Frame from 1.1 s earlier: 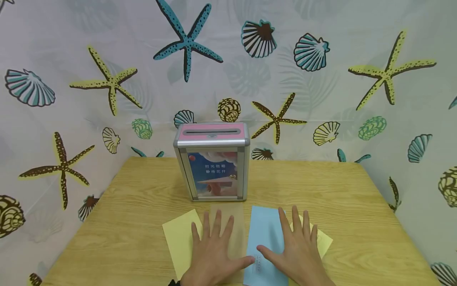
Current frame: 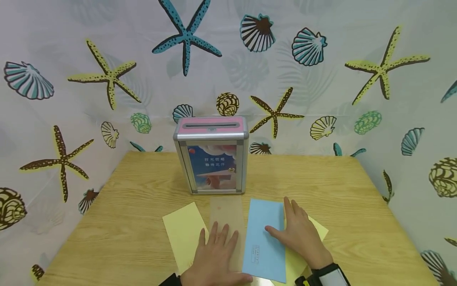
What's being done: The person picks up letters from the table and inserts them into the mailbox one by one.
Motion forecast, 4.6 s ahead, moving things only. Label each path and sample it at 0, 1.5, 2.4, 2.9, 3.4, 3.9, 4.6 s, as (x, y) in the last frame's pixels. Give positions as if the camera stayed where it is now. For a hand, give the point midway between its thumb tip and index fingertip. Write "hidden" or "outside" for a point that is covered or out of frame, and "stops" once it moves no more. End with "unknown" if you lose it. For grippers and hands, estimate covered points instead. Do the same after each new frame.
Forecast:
light blue envelope: (265, 238) (265, 238) (265, 237) (265, 236) (265, 234) (259, 215) (233, 181)
left hand: (245, 247) (253, 246) (253, 246) (253, 246) (254, 245) (248, 217) (218, 190)
right hand: (275, 208) (274, 206) (277, 206) (278, 202) (275, 205) (275, 203) (252, 174)

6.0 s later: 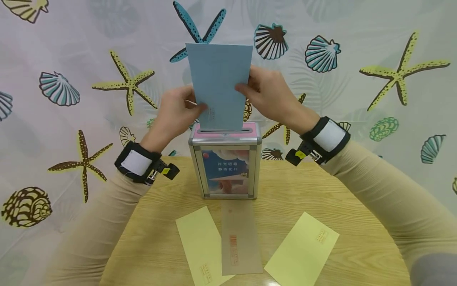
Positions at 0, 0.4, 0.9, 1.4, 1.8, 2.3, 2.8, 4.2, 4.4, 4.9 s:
light blue envelope: (221, 91) (221, 99) (223, 108) (222, 117) (222, 120) (223, 126) (224, 130) hidden hidden hidden
left hand: (209, 104) (212, 105) (214, 114) (211, 109) (212, 114) (217, 122) (218, 129) (216, 211) (210, 216) (194, 221)
right hand: (236, 86) (236, 91) (237, 94) (235, 108) (236, 112) (232, 122) (233, 129) (253, 217) (248, 233) (224, 248)

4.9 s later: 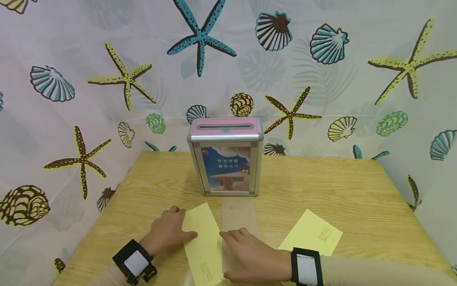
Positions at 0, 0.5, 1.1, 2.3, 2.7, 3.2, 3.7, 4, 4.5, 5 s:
yellow envelope: (204, 242) (197, 242) (196, 237) (194, 180) (201, 168) (218, 172) (221, 103) (225, 62) (223, 55) (221, 76)
left hand: (194, 219) (183, 213) (187, 211) (193, 194) (200, 193) (212, 192) (210, 137) (216, 107) (214, 96) (215, 110)
right hand: (224, 247) (215, 250) (215, 244) (219, 213) (225, 198) (243, 173) (255, 105) (258, 74) (251, 66) (248, 84)

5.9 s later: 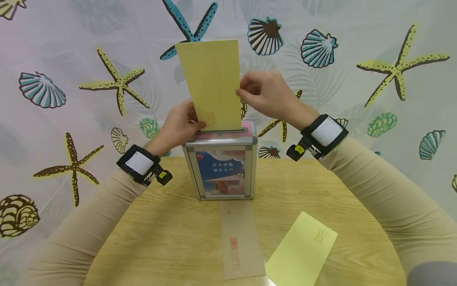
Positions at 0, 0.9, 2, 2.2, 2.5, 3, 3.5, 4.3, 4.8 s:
yellow envelope: (214, 89) (216, 107) (217, 114) (216, 116) (217, 118) (216, 121) (216, 123) hidden hidden
left hand: (209, 117) (205, 105) (206, 111) (206, 114) (206, 117) (206, 114) (208, 119) (208, 127) (208, 130)
right hand: (240, 97) (239, 110) (239, 108) (239, 103) (237, 103) (235, 112) (234, 119) (235, 127) (242, 131)

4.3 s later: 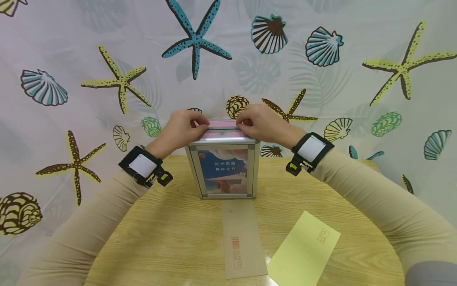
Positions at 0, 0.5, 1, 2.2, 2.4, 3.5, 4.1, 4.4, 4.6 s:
left hand: (210, 127) (211, 130) (220, 156) (269, 232) (274, 236) (280, 247) stops
right hand: (238, 127) (246, 131) (263, 147) (304, 217) (310, 219) (317, 225) (316, 226) (315, 226) (313, 223)

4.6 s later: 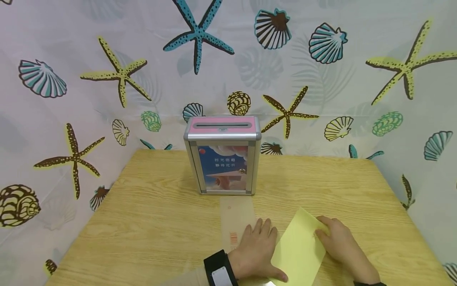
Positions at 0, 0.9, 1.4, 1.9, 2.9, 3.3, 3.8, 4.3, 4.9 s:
yellow envelope: (299, 250) (299, 236) (283, 211) (277, 200) (261, 158) (243, 129) (232, 94) (227, 69) (222, 89)
left hand: (280, 247) (277, 231) (263, 213) (254, 201) (233, 162) (222, 141) (211, 115) (209, 96) (206, 106)
right hand: (312, 221) (318, 203) (297, 221) (287, 228) (267, 193) (259, 172) (250, 135) (244, 106) (239, 119)

